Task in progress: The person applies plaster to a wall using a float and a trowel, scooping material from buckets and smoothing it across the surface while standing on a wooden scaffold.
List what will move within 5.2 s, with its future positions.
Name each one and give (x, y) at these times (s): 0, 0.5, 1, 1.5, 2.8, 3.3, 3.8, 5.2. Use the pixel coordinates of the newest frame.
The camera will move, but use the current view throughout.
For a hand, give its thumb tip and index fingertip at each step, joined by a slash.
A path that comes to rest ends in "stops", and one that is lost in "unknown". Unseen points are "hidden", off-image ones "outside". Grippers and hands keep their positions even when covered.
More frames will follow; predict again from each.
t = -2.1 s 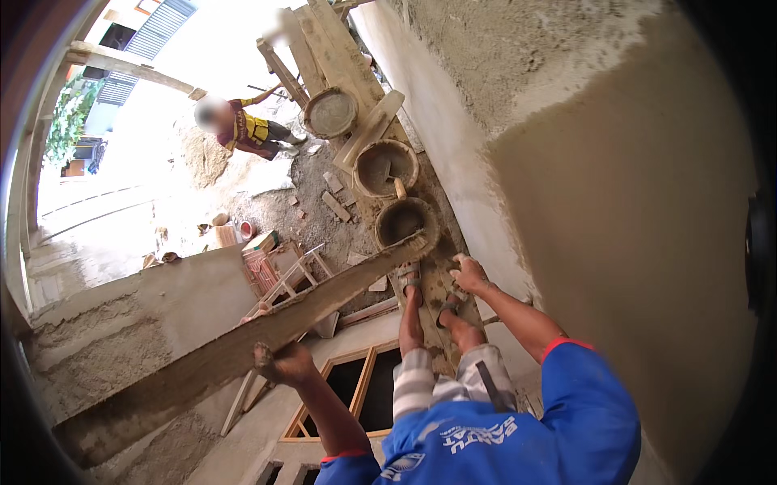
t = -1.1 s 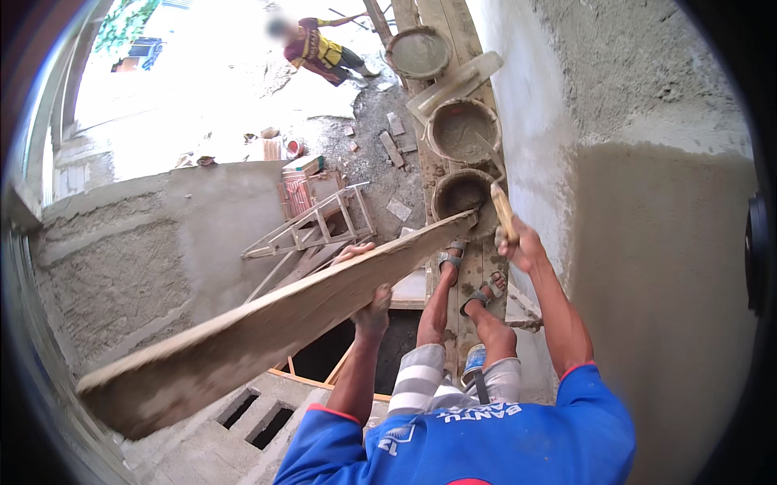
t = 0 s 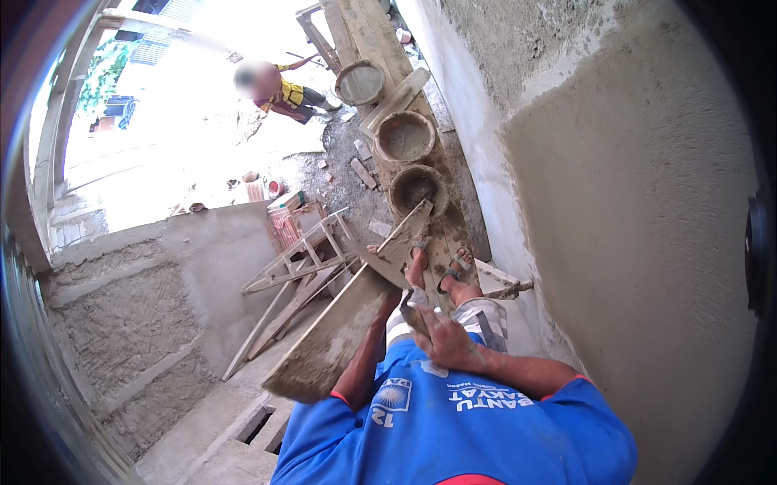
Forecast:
long straightedge screed board: (354, 309) (322, 296) (335, 267) (295, 289) (325, 297) (314, 268) (258, 280) (319, 8)
wooden-handled metal trowel: (395, 279) (416, 226) (421, 209) (426, 204) (421, 212) (412, 216) (416, 195) (521, 265)
left hand: (406, 263)/(397, 256) (361, 266)/(351, 258) (328, 271)/(306, 267) (331, 260)/(315, 246) (331, 274)/(327, 255) (292, 261)/(292, 246) (220, 307)/(207, 268) (321, 17)/outside
right hand: (415, 336)/(420, 305) (425, 254)/(429, 243) (424, 233)/(430, 229) (433, 235)/(441, 226) (438, 231)/(437, 225) (435, 237)/(429, 225) (425, 223)/(428, 210) (511, 281)/(513, 282)

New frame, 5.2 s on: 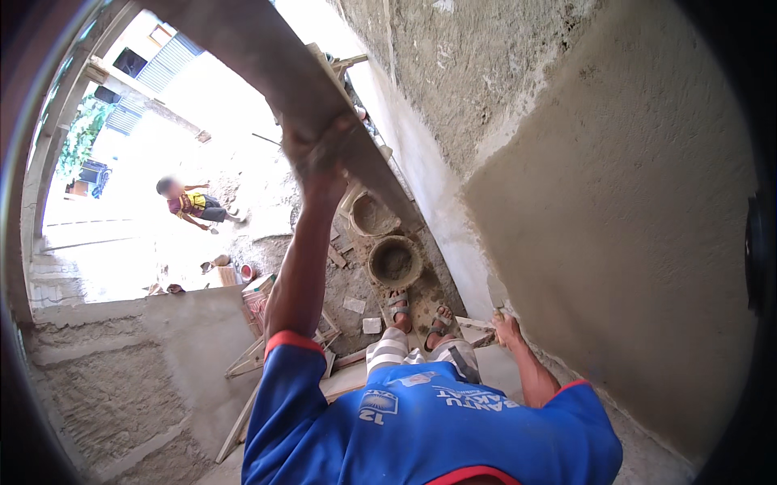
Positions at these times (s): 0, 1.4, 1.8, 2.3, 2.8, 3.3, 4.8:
long straightedge screed board: (310, 97) (454, 85) (467, 88) (457, 92) (424, 116) (471, 96) (471, 96)
wooden-handled metal trowel: (498, 303) (485, 402) (476, 421) (483, 407) (452, 322) (415, 272) (408, 274)
long white plastering float: (360, 181) (360, 181) (360, 181) (360, 181) (360, 181) (360, 181) (308, 249)
left hand: (348, 119)/(315, 93) (408, 81)/(414, 69) (421, 81)/(418, 64) (443, 90)/(440, 74) (431, 117)/(416, 101) (355, 239)/(345, 232) (285, 284)/(282, 285)
right hand: (492, 320)/(493, 321) (472, 413)/(472, 416) (462, 429)/(455, 435) (467, 423)/(471, 427) (450, 345)/(457, 341) (421, 292)/(419, 280) (458, 295)/(463, 295)

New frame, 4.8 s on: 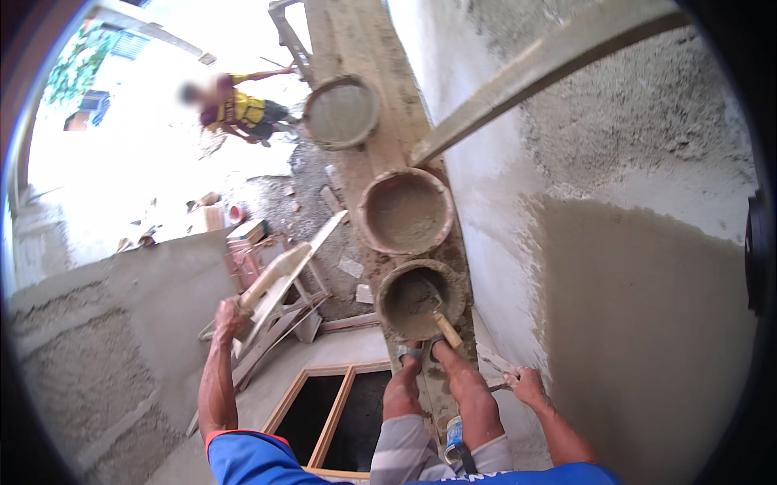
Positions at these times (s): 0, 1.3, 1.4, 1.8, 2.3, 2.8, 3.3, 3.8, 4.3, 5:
left hand: (248, 309)/(244, 306) (635, 447)/(636, 430) (633, 454)/(633, 440) (624, 460)/(624, 445) (637, 470)/(638, 451) (630, 452)/(630, 426) (641, 466)/(644, 441) outside/(637, 462) outside/(640, 465) outside/(651, 458)

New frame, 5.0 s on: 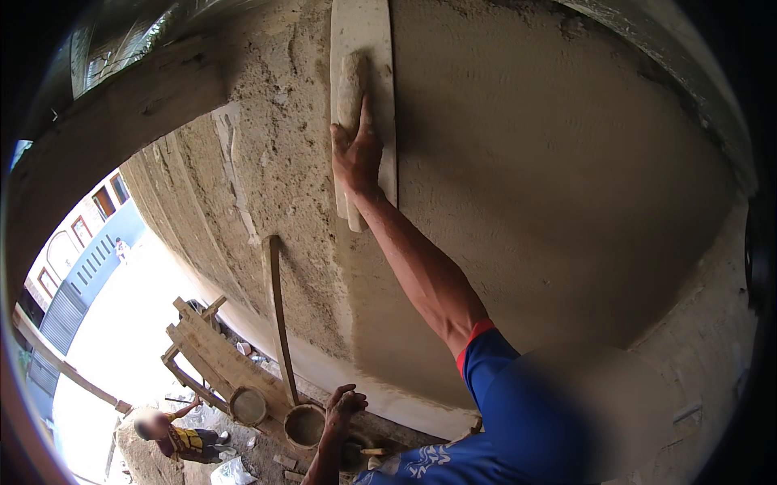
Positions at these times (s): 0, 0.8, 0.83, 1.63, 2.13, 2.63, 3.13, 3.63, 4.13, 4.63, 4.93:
long white plastering float: (362, 97) (516, 226) (502, 218) (691, 200) (515, 321) (666, 293) (566, 389) (573, 380) (511, 386) (547, 391) (507, 409)
left hand: (350, 393)/(354, 387) (367, 382)/(371, 378) (372, 380)/(375, 375) (432, 383)/(436, 380) (453, 399)/(455, 394) (443, 420)/(443, 419) (434, 438)/(434, 437) (449, 432)/(451, 431) (455, 429)/(455, 428) (455, 430)/(456, 427) (447, 432)/(447, 426)
right hand: (338, 132)/(373, 100) (520, 278)/(539, 250) (508, 268)/(523, 237) (706, 242)/(715, 214) (515, 356)/(531, 336) (657, 308)/(676, 302) (545, 399)/(561, 399) (558, 391)/(573, 388) (498, 404)/(511, 399) (542, 392)/(559, 392) (492, 413)/(504, 414)

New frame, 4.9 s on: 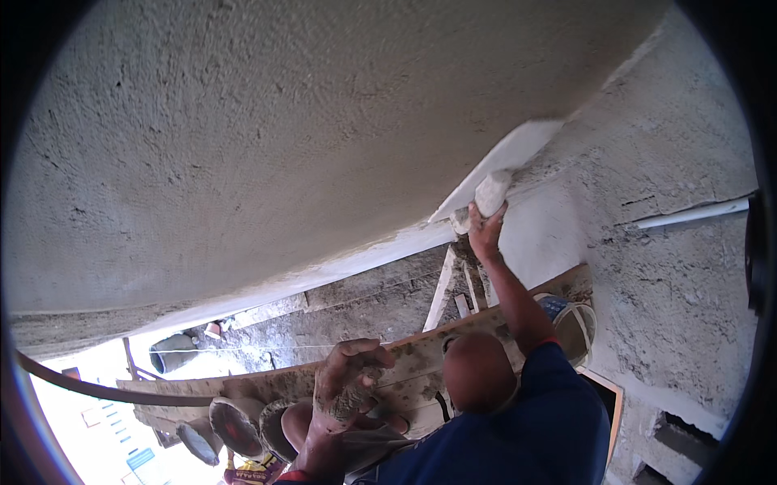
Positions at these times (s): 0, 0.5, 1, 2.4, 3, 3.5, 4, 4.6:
long white plastering float: (494, 178) (531, 129) (544, 44) (352, 248) (361, 247) (287, 270) (386, 235) (240, 277)
left hand: (373, 382)/(372, 344) (428, 387)/(422, 352) (446, 395)/(447, 362) (273, 475)/(257, 467) (269, 477)/(262, 476) (265, 467)/(262, 463) (272, 458)/(268, 455) (280, 456)/(270, 454)
right hand: (470, 204)/(496, 191) (508, 174)/(528, 156) (534, 88)/(568, 63) (370, 258)/(346, 248) (380, 258)/(355, 246) (301, 280)/(283, 271) (398, 250)/(377, 236) (258, 290)/(236, 274)

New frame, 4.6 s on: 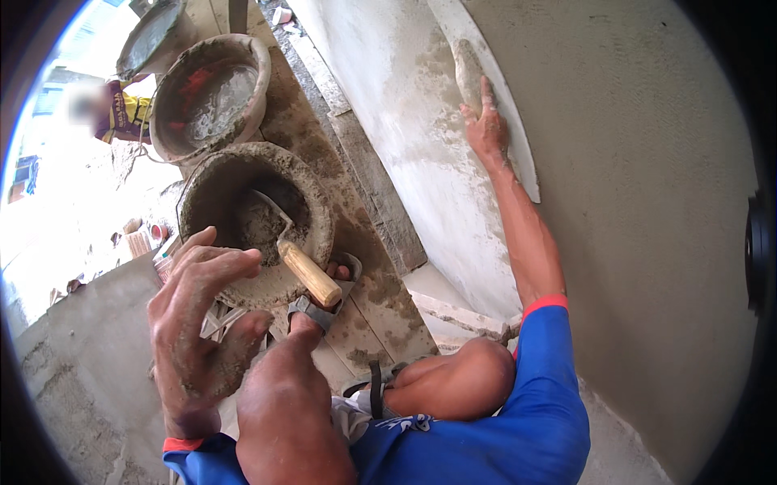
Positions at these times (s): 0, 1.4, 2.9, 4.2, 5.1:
long white plastering float: (483, 85) (541, 321) (545, 350) (518, 395) (498, 421)
left hand: (289, 324)/(248, 261) (350, 316)/(311, 237) (442, 303)/(430, 234) (509, 349)/(528, 290) (511, 316)/(533, 277)
right hand: (463, 108)/(487, 80) (526, 328)/(535, 306) (538, 370)/(549, 349) (500, 408)/(519, 396) (516, 417)/(505, 419)

